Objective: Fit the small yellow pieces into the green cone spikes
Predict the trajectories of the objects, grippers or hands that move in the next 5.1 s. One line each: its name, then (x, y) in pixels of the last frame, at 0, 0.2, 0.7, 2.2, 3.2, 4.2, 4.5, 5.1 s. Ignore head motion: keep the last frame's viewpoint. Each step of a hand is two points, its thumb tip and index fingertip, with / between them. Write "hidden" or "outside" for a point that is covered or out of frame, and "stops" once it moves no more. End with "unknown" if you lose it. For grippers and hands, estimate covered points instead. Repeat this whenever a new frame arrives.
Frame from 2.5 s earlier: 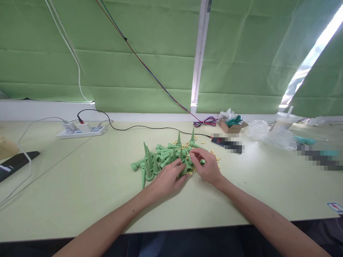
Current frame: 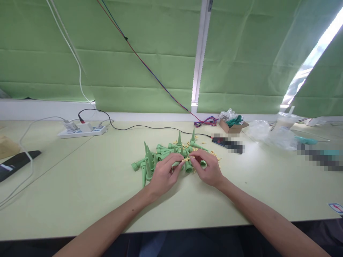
right hand: (192, 159)/(190, 160) (191, 159)/(189, 160) (190, 161)/(187, 159) (186, 162)/(187, 164) (186, 162)/(185, 162) (187, 160)/(192, 171) (185, 163)/(186, 163) (187, 162)/(192, 168)

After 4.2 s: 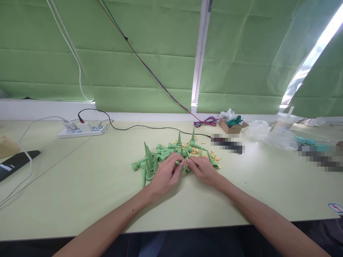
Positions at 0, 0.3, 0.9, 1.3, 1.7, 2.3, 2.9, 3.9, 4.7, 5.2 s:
right hand: (187, 160)/(192, 171) (185, 163)/(186, 163) (187, 162)/(192, 168) (188, 160)/(196, 168) (188, 159)/(194, 168) (187, 161)/(187, 164) stops

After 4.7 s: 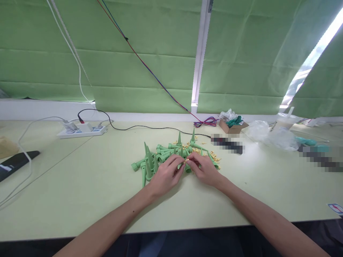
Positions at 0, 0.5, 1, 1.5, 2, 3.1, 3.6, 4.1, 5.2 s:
right hand: (188, 161)/(188, 165) (188, 161)/(189, 165) (188, 162)/(189, 166) (188, 162)/(190, 167) (188, 161)/(196, 168) (188, 159)/(195, 169) (188, 161)/(190, 169) (188, 160)/(197, 169) (188, 161)/(192, 167)

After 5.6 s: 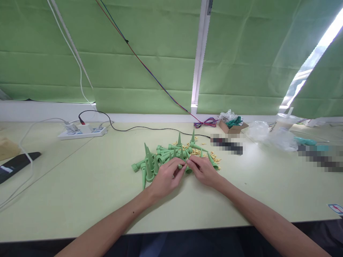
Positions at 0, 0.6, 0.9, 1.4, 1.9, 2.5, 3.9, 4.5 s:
right hand: (188, 161)/(195, 169) (188, 160)/(193, 167) (188, 160)/(189, 167) (189, 160)/(192, 168) (189, 161)/(196, 170) (189, 161)/(196, 169) (188, 162)/(188, 169) (188, 162)/(191, 170)

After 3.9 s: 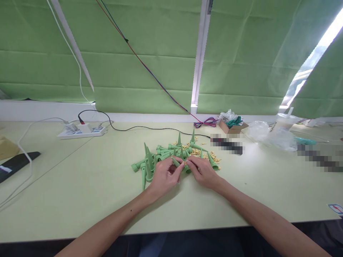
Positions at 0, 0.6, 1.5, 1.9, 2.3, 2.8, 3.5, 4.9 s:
green cone spike: (177, 163) (179, 165) (180, 167) (178, 164) (180, 163) (183, 168) (187, 169) (190, 170)
left hand: (185, 165)/(183, 169) (184, 167)/(185, 167) (183, 168)/(187, 168) (183, 166)/(185, 165) (188, 167)/(187, 163) (190, 173)/(190, 168) (192, 177)/(191, 164) (193, 184)/(194, 168)
right hand: (188, 162)/(188, 169) (188, 162)/(191, 170) (187, 162)/(194, 171) (189, 158)/(196, 167) (193, 158)/(192, 165) (184, 169)/(185, 168) (189, 161)/(194, 165) (192, 159)/(195, 164)

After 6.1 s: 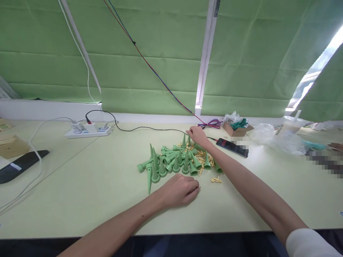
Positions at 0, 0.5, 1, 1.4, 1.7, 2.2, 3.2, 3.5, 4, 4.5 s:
green cone spike: (201, 147) (201, 147) (201, 147) (201, 148) (199, 137) (205, 150) (193, 164) (192, 163) (193, 163) (196, 164)
left hand: (196, 189)/(191, 196) (196, 188)/(190, 195) (196, 188)/(190, 196) (196, 189)/(191, 195) (199, 188)/(190, 195) (191, 169)/(192, 172) (190, 167)/(189, 159) (190, 167)/(188, 160) (191, 167)/(188, 159) (187, 163)/(188, 161)
right hand: (187, 130)/(190, 135) (195, 135)/(195, 138) (200, 149)/(199, 147) (199, 149)/(199, 149) (197, 141)/(198, 141) (198, 155)/(203, 155) (189, 173)/(191, 171) (189, 173)/(188, 169) (190, 172)/(188, 165) (188, 171)/(189, 165)

